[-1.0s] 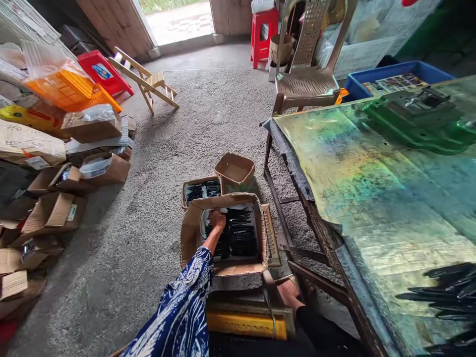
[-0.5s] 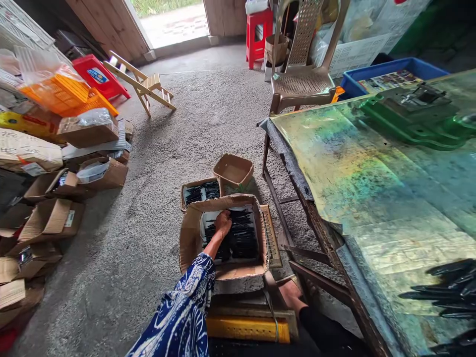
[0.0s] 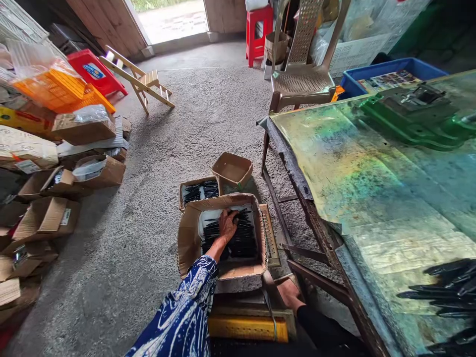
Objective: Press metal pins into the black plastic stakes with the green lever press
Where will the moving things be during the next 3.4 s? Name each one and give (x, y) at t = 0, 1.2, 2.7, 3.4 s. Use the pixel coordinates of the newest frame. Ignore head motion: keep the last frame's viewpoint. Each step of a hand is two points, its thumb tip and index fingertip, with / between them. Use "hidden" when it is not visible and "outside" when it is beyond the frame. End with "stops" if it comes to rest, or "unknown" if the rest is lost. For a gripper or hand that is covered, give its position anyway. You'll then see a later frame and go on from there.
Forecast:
left hand: (236, 220)/(239, 213) (241, 218)/(247, 215) (240, 213)/(244, 212) (216, 222)/(222, 217)
right hand: (302, 307)/(298, 299) (287, 275)/(278, 274) (285, 264)/(277, 274) (284, 263)/(282, 272)

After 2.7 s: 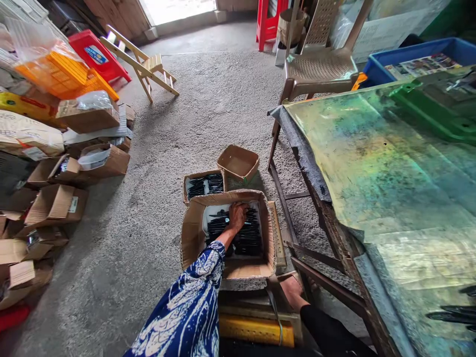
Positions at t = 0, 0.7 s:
left hand: (245, 209)/(250, 208) (220, 217)/(226, 211)

